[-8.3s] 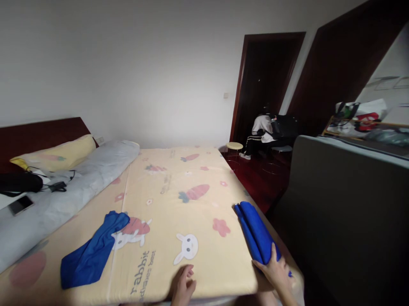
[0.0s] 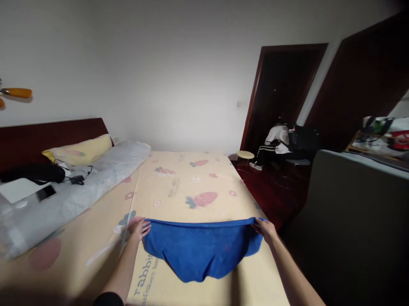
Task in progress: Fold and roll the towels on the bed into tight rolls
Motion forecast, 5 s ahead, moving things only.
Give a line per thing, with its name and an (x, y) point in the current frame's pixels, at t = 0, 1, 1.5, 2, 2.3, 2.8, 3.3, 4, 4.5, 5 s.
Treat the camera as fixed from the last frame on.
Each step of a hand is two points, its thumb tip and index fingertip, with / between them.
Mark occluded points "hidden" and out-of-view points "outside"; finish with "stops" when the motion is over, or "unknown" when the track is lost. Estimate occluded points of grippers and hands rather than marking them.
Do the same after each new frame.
blue towel with dark stains: (202, 247) (204, 231) (204, 242) (204, 256) stops
right hand: (255, 214)/(255, 218) (259, 252)/(263, 256) unknown

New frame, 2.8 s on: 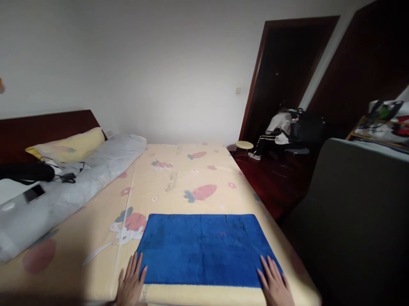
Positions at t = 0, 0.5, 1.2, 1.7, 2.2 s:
left hand: (148, 268)/(145, 253) (189, 250)/(193, 235) (154, 246)/(158, 231) (184, 232)/(187, 222) (181, 224)/(181, 214)
right hand: (256, 272)/(257, 256) (207, 252)/(206, 238) (246, 251)/(248, 240) (217, 234)/(215, 224) (229, 224)/(228, 215)

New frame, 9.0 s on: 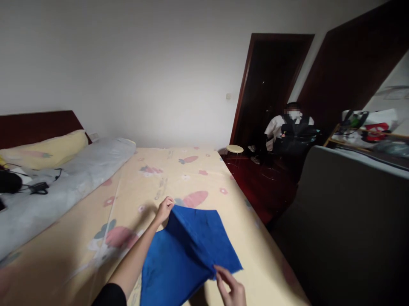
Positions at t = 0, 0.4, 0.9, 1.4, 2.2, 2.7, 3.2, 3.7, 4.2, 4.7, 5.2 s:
blue towel with dark stains: (187, 251) (181, 237) (177, 227) (177, 225) (184, 203) (185, 236) (187, 256) stops
left hand: (176, 203)/(175, 204) (139, 209)/(142, 206) (129, 213)/(130, 207) (127, 214)/(124, 212) (150, 191)/(147, 191) (150, 271)/(153, 276) outside (181, 296)/(184, 274) (177, 303)/(177, 280) outside/(159, 291) (166, 301)/(167, 279)

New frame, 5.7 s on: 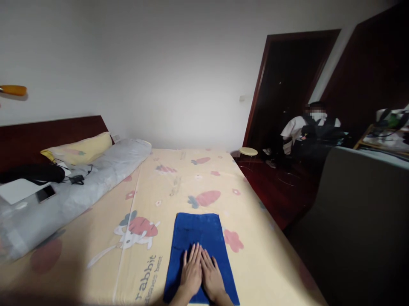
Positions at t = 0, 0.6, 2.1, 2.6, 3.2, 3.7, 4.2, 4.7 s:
blue towel with dark stains: (199, 254) (199, 254) (199, 254) (199, 254) (198, 252) (199, 247) stops
left hand: (197, 264)/(200, 248) (190, 243)/(195, 230) unknown
right hand: (202, 267)/(199, 251) (201, 245)/(201, 232) unknown

